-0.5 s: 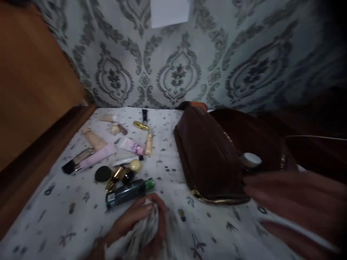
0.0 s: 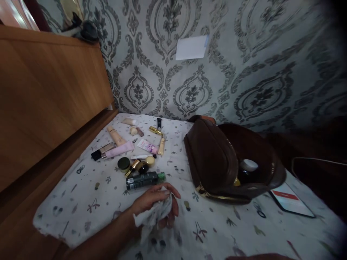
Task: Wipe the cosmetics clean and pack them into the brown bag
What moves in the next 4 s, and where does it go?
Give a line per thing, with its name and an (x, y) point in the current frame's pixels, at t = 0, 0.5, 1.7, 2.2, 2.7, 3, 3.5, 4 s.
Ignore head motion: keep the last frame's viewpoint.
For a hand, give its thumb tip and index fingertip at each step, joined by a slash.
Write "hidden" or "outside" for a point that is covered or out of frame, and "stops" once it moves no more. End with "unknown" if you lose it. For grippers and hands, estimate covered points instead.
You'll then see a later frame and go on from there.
white wipe: (155, 213) (151, 205) hidden (164, 189) (154, 213) (152, 201) (144, 172) hidden
pink and white printed tube: (147, 147) (147, 147) (153, 141) (171, 200) (176, 219) (176, 204) (175, 193) (179, 183)
left hand: (170, 191)/(178, 197) (170, 184)/(168, 184) (152, 148)/(151, 142) (177, 183)/(172, 178) (176, 189)/(174, 192) (172, 185)/(172, 174) (154, 154)/(156, 151) unknown

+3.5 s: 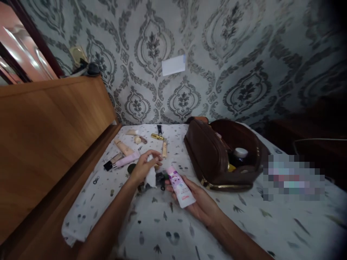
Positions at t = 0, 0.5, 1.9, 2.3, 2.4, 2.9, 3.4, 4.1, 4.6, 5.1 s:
white wipe: (151, 173) hidden hidden (154, 190) (154, 191) (161, 198) (152, 195) (160, 198) (157, 197) (169, 188)
pink and white printed tube: (181, 188) (183, 180) (179, 185) (179, 184) (178, 184) (178, 187) (176, 178) (181, 182) stops
cream tube with white cap: (132, 132) hidden hidden (166, 185) (166, 185) (170, 188) (163, 184) (170, 196) (166, 203) (180, 177)
right hand: (178, 175)/(170, 175) (184, 169)/(178, 166) (177, 179)/(176, 171) (177, 179)/(176, 171) (176, 182)/(175, 171) (177, 182)/(171, 177) (175, 186)/(172, 175) (168, 191)/(165, 182) (164, 202)/(157, 191) (177, 182)/(177, 170)

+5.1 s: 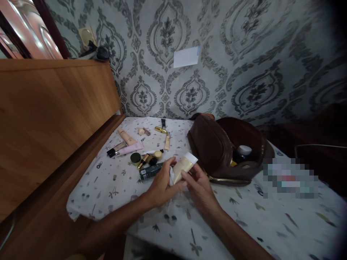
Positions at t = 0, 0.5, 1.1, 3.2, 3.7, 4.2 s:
white wipe: (172, 176) (164, 169) (155, 167) hidden hidden (151, 155)
cream tube with white cap: (183, 167) (181, 166) (164, 182) hidden hidden (170, 165)
left hand: (184, 182)/(175, 158) (176, 172)/(173, 163) (159, 161)/(159, 148) unknown
right hand: (182, 170)/(181, 160) (191, 164)/(190, 160) (165, 188)/(166, 185) unknown

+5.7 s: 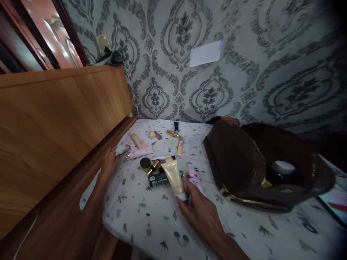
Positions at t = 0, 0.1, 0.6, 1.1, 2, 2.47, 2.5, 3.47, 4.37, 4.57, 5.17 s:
white wipe: (119, 150) (117, 149) (165, 168) (184, 170) (196, 175) (185, 167) (185, 166) (208, 195) (191, 169) (198, 180) (217, 216)
cream tube with white cap: (174, 178) (174, 178) (188, 185) stops
foundation bottle with black cap: (124, 150) (123, 150) (181, 196) (187, 194) (194, 202) (195, 195) (194, 195) (209, 181) (201, 200) (205, 191) (211, 189)
left hand: (117, 154)/(119, 146) (117, 153)/(119, 145) (173, 177)/(176, 172) (190, 174)/(185, 178) (203, 179)/(199, 163) unknown
right hand: (181, 196)/(181, 179) (181, 197)/(181, 180) (192, 198)/(181, 184) (183, 201)/(181, 188) (188, 200)/(187, 199) (195, 198)/(186, 186) (197, 197)/(188, 183) unknown

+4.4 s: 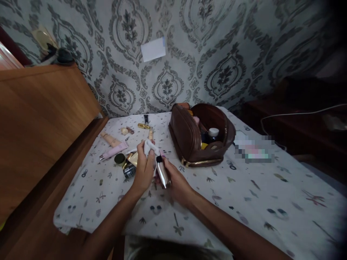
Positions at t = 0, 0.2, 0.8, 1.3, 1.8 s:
white wipe: (151, 149) (157, 157) (171, 178) (152, 154) (169, 173)
foundation bottle with black cap: (163, 172) (164, 164) (168, 161) (163, 166) (168, 157)
left hand: (152, 149)/(150, 141) (159, 156)/(159, 149) (167, 180)/(175, 169) (154, 154)/(153, 147) (164, 176)/(170, 168)
right hand: (162, 157)/(156, 160) (167, 152)/(159, 158) (166, 154)/(163, 159) (164, 157)/(161, 157) (170, 152)/(168, 155)

